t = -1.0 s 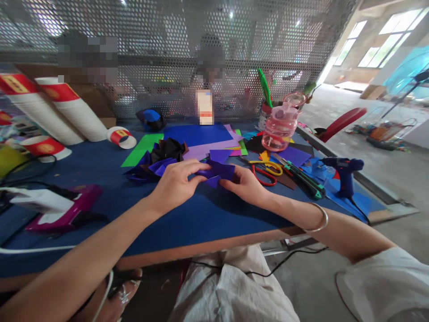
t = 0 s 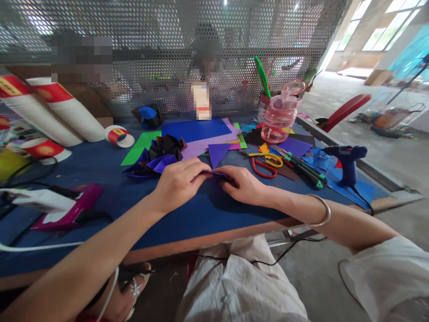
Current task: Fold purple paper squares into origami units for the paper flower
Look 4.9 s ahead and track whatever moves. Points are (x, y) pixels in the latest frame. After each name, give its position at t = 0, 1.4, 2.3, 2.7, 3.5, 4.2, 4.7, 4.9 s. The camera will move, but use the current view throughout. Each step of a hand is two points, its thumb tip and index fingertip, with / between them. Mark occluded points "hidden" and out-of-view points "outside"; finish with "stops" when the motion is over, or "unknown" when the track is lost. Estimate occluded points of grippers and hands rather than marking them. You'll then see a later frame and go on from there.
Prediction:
purple origami unit: (216, 174) (210, 173) (206, 174) (205, 174) (208, 174) (214, 176) stops
left hand: (209, 171)/(211, 173) (219, 175)/(216, 177) (206, 170)/(213, 169) (206, 170)/(212, 169) (209, 177)/(217, 174) (213, 180)/(220, 176) (209, 177)/(216, 174) (207, 181)/(217, 177)
right hand: (222, 184)/(209, 178) (219, 179)/(220, 177) (220, 179)/(214, 169) (214, 185)/(209, 181) (217, 179)/(214, 182) (220, 176)/(220, 185) (217, 177)/(219, 175) (219, 181)/(221, 188)

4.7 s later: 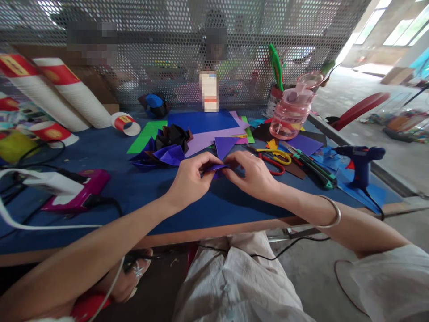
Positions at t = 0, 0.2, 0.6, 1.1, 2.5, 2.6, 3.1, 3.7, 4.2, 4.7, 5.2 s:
purple origami unit: (217, 168) (218, 171) (221, 167) (222, 166) (221, 174) (222, 172) (219, 162) (220, 155) (192, 127) (198, 144) (198, 144)
left hand: (215, 170)/(223, 167) (213, 174)/(223, 170) (219, 170)/(221, 174) (215, 167)/(217, 171) (213, 176)/(224, 173) (214, 174)/(224, 171) (217, 164)/(223, 165) (216, 158)/(209, 173) (186, 130)/(184, 148) (210, 156)/(195, 172) (218, 166)/(209, 173)
right hand: (224, 171)/(225, 168) (224, 174)/(226, 182) (228, 173)/(233, 181) (227, 172)/(228, 178) (230, 181)/(230, 188) (228, 179)/(233, 186) (225, 172)/(232, 179) (227, 162)/(234, 172) (230, 163)/(230, 169) (230, 160)/(225, 161) (225, 139)/(216, 135)

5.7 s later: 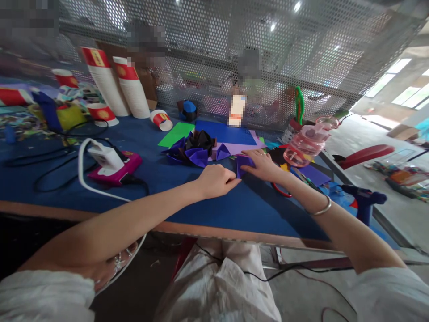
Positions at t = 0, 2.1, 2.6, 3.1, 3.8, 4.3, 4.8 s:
purple origami unit: (223, 152) hidden (244, 162) stops
purple paper triangle: (243, 165) (249, 177) (249, 178) (248, 178) (244, 181) (239, 188) (238, 189)
purple origami unit: (198, 157) hidden (229, 154) (232, 159) stops
right hand: (242, 166)/(239, 154) (257, 166)/(249, 164) (257, 166)/(248, 164) (257, 167)/(248, 165) (252, 172)/(244, 168) (246, 179)/(238, 177) (245, 180)/(238, 177)

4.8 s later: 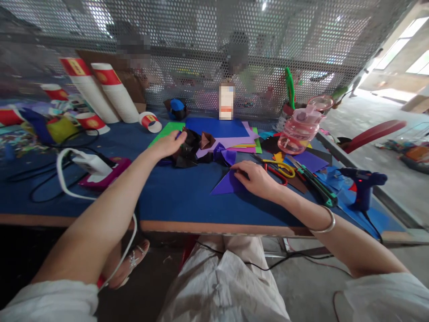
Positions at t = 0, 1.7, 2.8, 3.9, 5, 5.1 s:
black origami unit: hidden (194, 145) (190, 138) (169, 128) (170, 160) (170, 163)

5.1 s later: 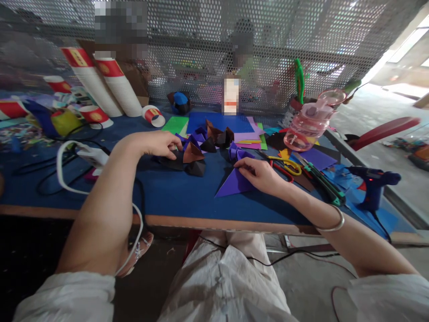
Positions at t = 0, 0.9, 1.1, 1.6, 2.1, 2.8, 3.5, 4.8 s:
black origami unit: (195, 168) (201, 169) (209, 173) (208, 176) (208, 174) (207, 171) (206, 169) (221, 171)
black origami unit: (225, 138) (225, 138) (225, 138) (221, 142) (224, 140) (224, 148) (224, 153) (228, 152)
left hand: (181, 142)/(178, 138) (203, 176)/(209, 165) (216, 164)/(217, 152) (217, 177)/(216, 142) (218, 164)/(216, 155) (226, 167)/(222, 153) (209, 147)/(205, 137) (233, 160)/(227, 143)
right hand: (241, 170)/(233, 170) (241, 162)/(236, 164) (238, 143)/(234, 142) (227, 140)/(224, 138) (230, 134)/(226, 134) (233, 134)/(225, 137) (232, 149)/(228, 144) (241, 140)/(236, 145)

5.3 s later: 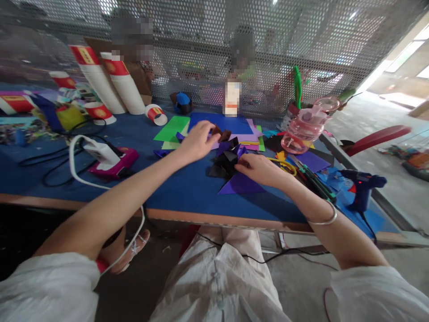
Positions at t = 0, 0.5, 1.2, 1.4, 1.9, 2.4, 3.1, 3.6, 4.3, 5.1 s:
purple paper triangle: (238, 184) (238, 184) (238, 184) (242, 184) (254, 189) (238, 172) (228, 167) (224, 167) (226, 172) (228, 165)
left hand: (221, 139)/(217, 130) (202, 134)/(198, 131) (206, 124)/(206, 120) (228, 149)/(231, 149) (239, 169)/(249, 169) (236, 149)/(247, 144) (225, 167)/(229, 159) (218, 171)/(225, 155) (217, 197)/(235, 177) (225, 174)/(223, 177)
right hand: (236, 166)/(238, 169) (235, 170)/(235, 171) (239, 176)/(233, 171) (246, 175)/(243, 177) (253, 181)/(252, 182) (243, 169)/(246, 168) (240, 187)/(238, 193) (240, 187)/(239, 195) (238, 188)/(233, 182) (242, 175)/(242, 178)

